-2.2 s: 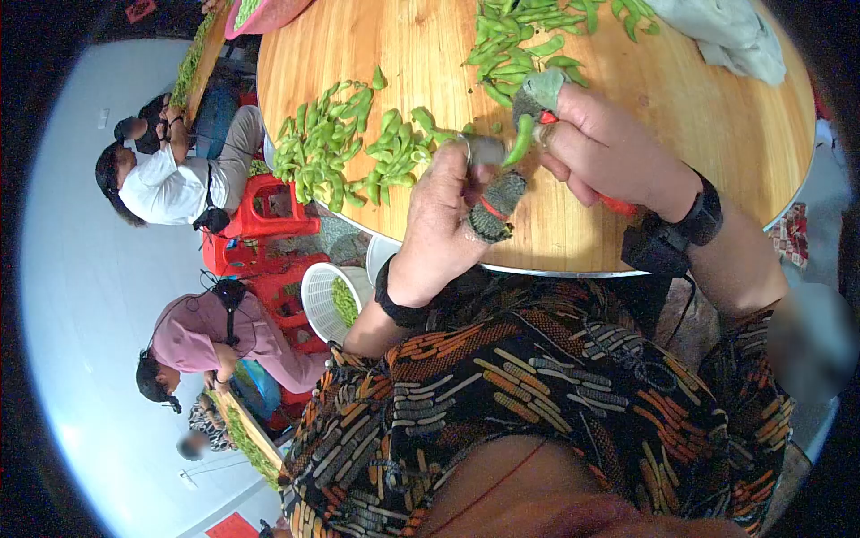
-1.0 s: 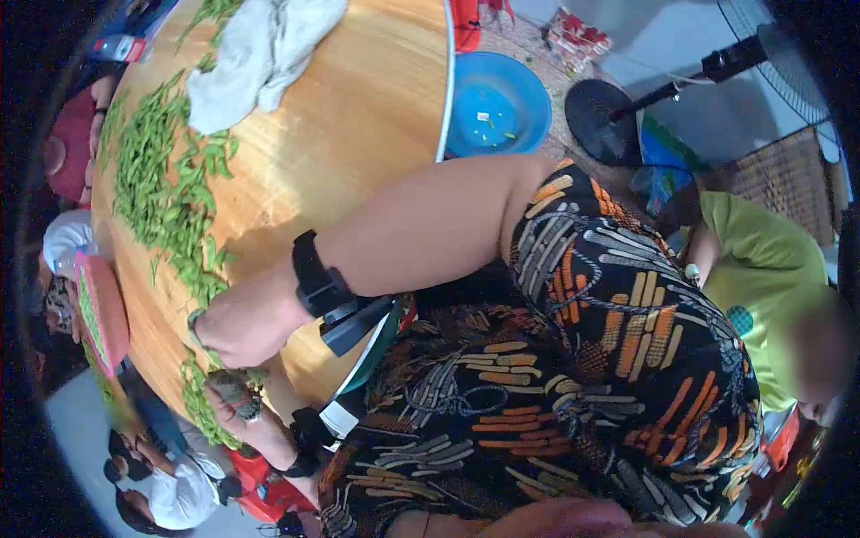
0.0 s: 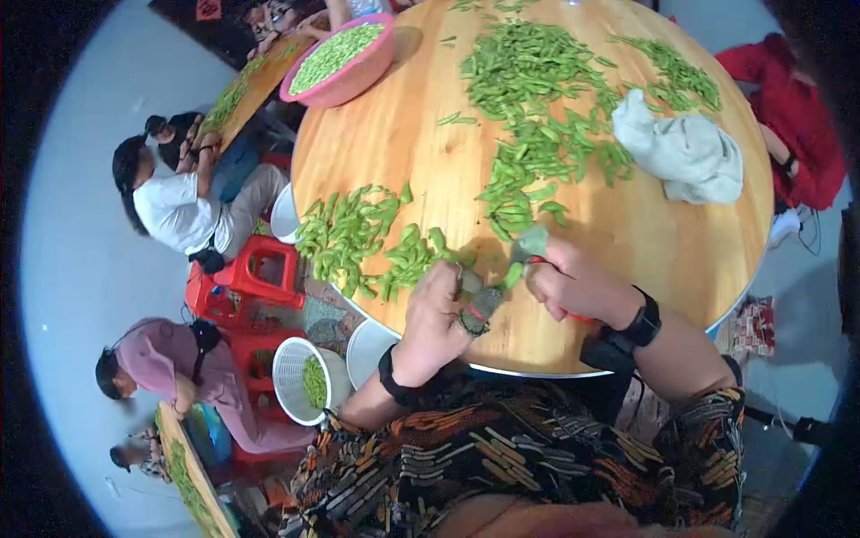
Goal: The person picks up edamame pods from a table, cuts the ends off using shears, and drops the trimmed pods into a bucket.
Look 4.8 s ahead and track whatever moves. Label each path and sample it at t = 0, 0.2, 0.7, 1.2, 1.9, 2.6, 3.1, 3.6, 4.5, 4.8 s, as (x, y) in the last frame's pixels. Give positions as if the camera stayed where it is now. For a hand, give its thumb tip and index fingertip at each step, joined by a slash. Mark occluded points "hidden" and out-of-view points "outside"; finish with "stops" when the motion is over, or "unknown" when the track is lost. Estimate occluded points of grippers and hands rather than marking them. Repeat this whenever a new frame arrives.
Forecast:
red-handled shears: (554, 291) (541, 283) (544, 295) (549, 293) (538, 281) (551, 294) (560, 303) (560, 289) (529, 303) (504, 314)
green edamame pod: (512, 276) (512, 281) (514, 276) (515, 271) hidden hidden (511, 275) (513, 261) (470, 273) (457, 277)
left hand: (491, 307)/(475, 295) (507, 316)/(486, 300) (513, 320)/(516, 317) (509, 302)/(520, 280) (494, 275)/(501, 295) (509, 283)/(516, 289) (512, 290)/(522, 294) (505, 291)/(516, 288) (459, 299)/(469, 257) (449, 307)/(455, 266)
right hand: (528, 276)/(522, 283) (526, 284)/(523, 281) (528, 301)/(518, 295) (526, 267)/(526, 276) (520, 289)/(525, 283) (522, 281)/(537, 273) (529, 274)/(530, 285) (527, 256)/(525, 260) (482, 277)/(485, 269) (466, 282)/(468, 284)

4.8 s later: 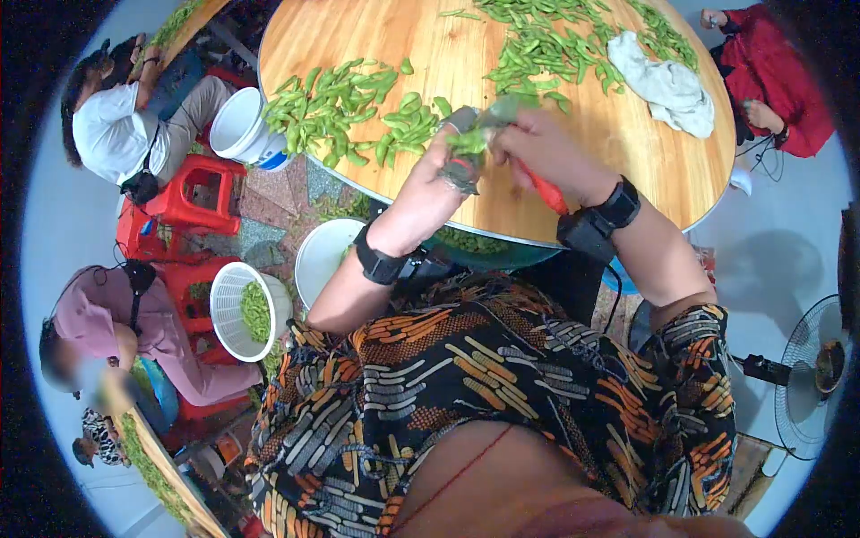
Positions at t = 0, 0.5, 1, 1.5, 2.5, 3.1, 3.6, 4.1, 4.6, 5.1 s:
red-handled shears: (529, 172) (591, 127) (575, 132) (556, 138) (545, 146) (544, 146) (546, 147) (554, 147) (561, 146) (568, 146)
green edamame pod: hidden hidden hidden hidden (521, 142) (521, 142) (517, 146) (501, 136) (485, 127) hidden
left hand: (473, 160)/(478, 122) (469, 245)/(481, 235) (475, 267)/(480, 257) (497, 177)/(506, 194) (514, 164)/(511, 153) (519, 166)/(513, 159) (507, 167)/(498, 164) (506, 190)/(512, 183) (451, 137)/(461, 149) (518, 144)/(522, 134)
right hand: (494, 135)/(490, 142) (565, 99)/(559, 97) (538, 128)/(539, 116) (531, 126)/(529, 117) (539, 149)/(532, 135) (542, 149)/(533, 136) (537, 148)/(532, 136) (525, 187)/(530, 172) (565, 97)/(567, 87) (533, 113)/(533, 111)

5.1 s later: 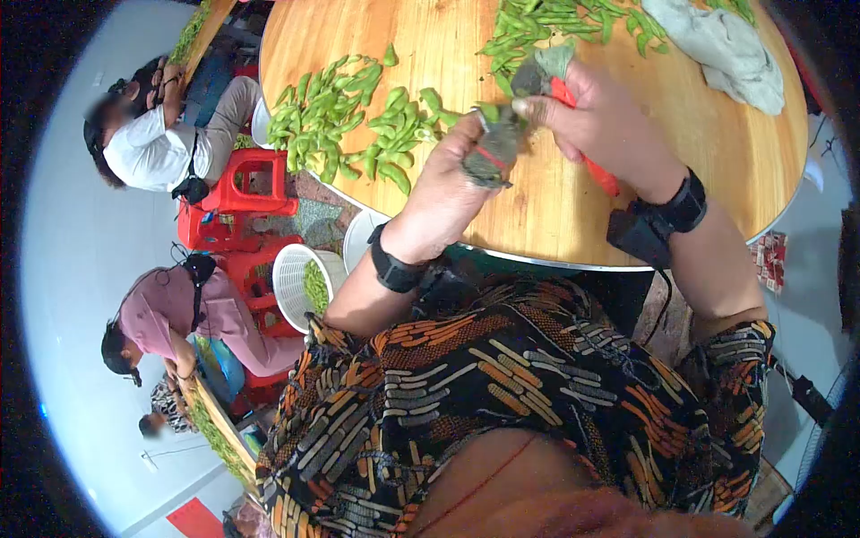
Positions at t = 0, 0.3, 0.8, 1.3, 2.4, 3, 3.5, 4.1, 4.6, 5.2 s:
red-handled shears: (582, 141) (583, 152) (546, 145) (543, 136) hidden (573, 105) (555, 131) (548, 144) hidden hidden
green edamame pod: (494, 113) (500, 121) (512, 143) (513, 135) (508, 139) hidden hidden hidden hidden hidden
green edamame pod: hidden hidden hidden hidden hidden (533, 119) (513, 126) (517, 143) stops
left hand: (508, 147)/(515, 131) (514, 159)/(518, 138) (504, 169)/(495, 159) (487, 148)/(497, 171) (453, 145)/(474, 162) (522, 137)/(537, 146) (518, 164)/(519, 150) (503, 174)/(512, 163) (517, 184)/(516, 180) (450, 169)/(467, 169)
right hand: (525, 102)/(532, 95) (545, 111)/(532, 112) (545, 143)/(532, 141) (531, 142)/(516, 124) (555, 117)/(565, 106) (551, 106)/(549, 93) (551, 134)/(546, 132) (536, 155)/(524, 142) (530, 168)/(531, 150) (540, 99)/(535, 81)

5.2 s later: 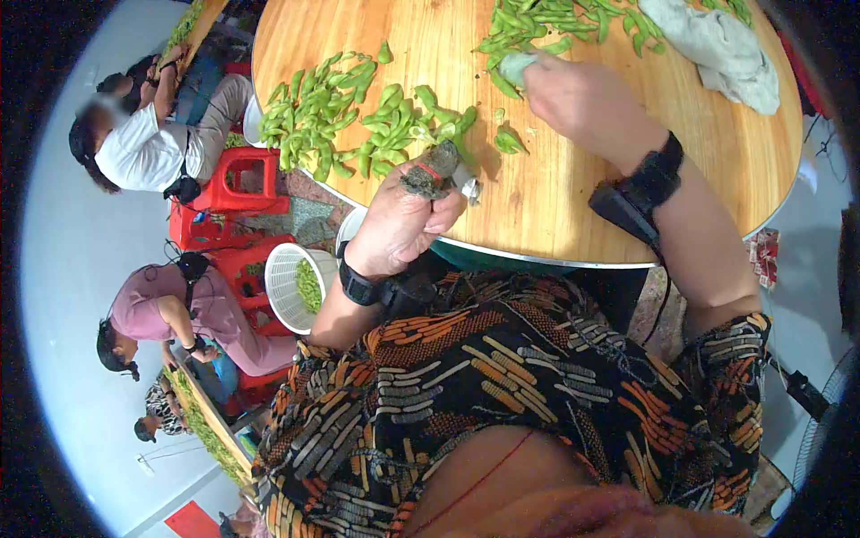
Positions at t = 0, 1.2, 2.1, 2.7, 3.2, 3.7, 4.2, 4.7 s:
red-handled shears: hidden (574, 168) hidden hidden (544, 135) (589, 175) (576, 160) (563, 145)
green edamame pod: hidden (511, 138) hidden hidden (510, 137) (513, 156) (496, 140) (505, 136)
left hand: (446, 166)/(463, 166) (504, 186)/(493, 168) (484, 168)/(477, 147) (495, 169)/(502, 153) (492, 139)/(500, 144) (523, 189)/(516, 160) (519, 159)/(517, 133) (514, 166)/(513, 146)
right hand: (536, 96)/(530, 78) (547, 139)/(535, 152) (527, 162)/(524, 156) (548, 153)/(548, 150) (531, 142)/(540, 130) (542, 158)/(558, 166) (530, 167)/(553, 157) (545, 144)/(552, 133)

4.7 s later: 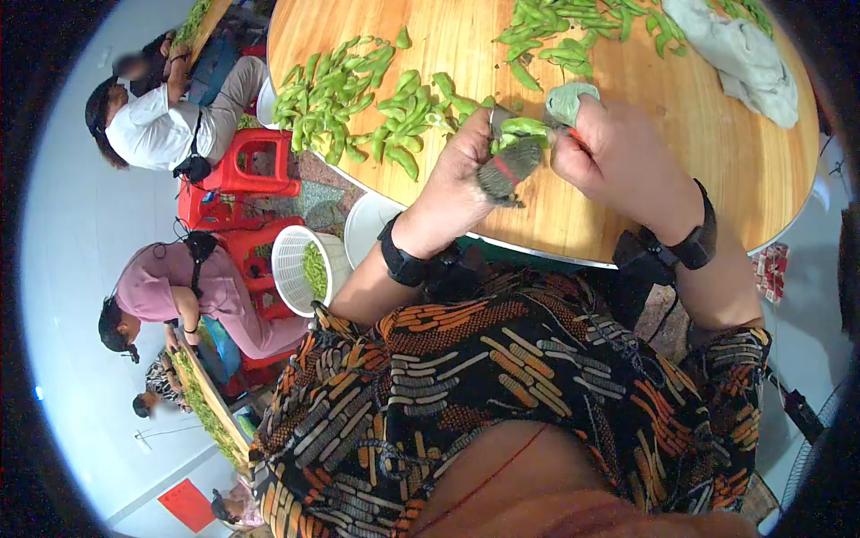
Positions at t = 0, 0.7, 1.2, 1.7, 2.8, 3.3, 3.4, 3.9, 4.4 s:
red-handled shears: (580, 140) (579, 140) (578, 140) hidden hidden (618, 136) (632, 139) (590, 152) (551, 100)
green edamame pod: (523, 128) (522, 151) (520, 132) (517, 130) hidden hidden hidden hidden hidden
green edamame pod: hidden hidden hidden hidden hidden hidden hidden (539, 102) (477, 64)
left hand: (530, 158)/(530, 138) (524, 178)/(524, 149) (475, 139)/(490, 124) (471, 259)/(494, 251) (476, 206)/(471, 203) (327, 390)/(332, 380) (362, 401)/(371, 389) (523, 133)/(538, 123) (493, 119)/(493, 112)
right hand: (563, 138)/(570, 127) (547, 161)/(558, 145) (550, 138)/(563, 129) (552, 139)/(577, 122) (616, 168)/(618, 160) (620, 162)/(618, 150) (628, 166)/(626, 157) (546, 121)/(547, 119) (545, 77)/(539, 89)

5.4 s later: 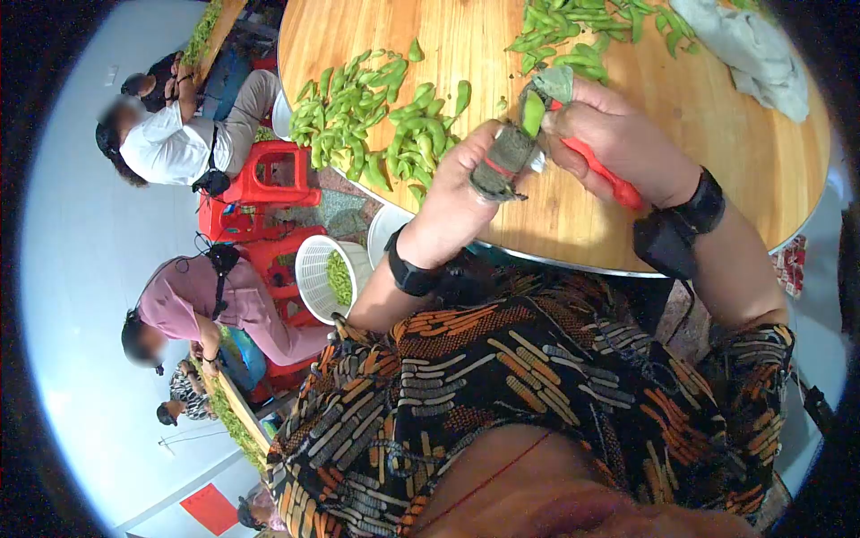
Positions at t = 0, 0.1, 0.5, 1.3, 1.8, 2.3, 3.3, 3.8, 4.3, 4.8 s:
red-handled shears: (591, 159) (590, 154) (558, 137) (569, 139) hidden hidden (603, 133) (602, 153) (602, 150) (565, 136)
green edamame pod: (532, 114) (530, 117) (537, 163) (523, 136) hidden hidden hidden hidden hidden hidden
green edamame pod: hidden hidden hidden hidden hidden hidden (526, 89) (537, 116) (537, 111) hidden
left hand: (517, 159)/(511, 142) (517, 156)/(496, 145) (535, 164)/(539, 164) (530, 152)/(547, 145) (507, 158)/(514, 131) (540, 158)/(556, 138) (534, 144)/(533, 133) (521, 158)/(520, 146) (535, 167)/(529, 166) (535, 164)/(535, 161)
right hand: (560, 123)/(551, 132) (553, 127)/(547, 132) (544, 150)/(547, 150) (557, 144)/(549, 117) (522, 185)/(535, 173) (576, 62)/(579, 53) (578, 92)/(561, 98) (569, 116)/(543, 116) (555, 111)/(567, 125) (551, 144)/(553, 132)

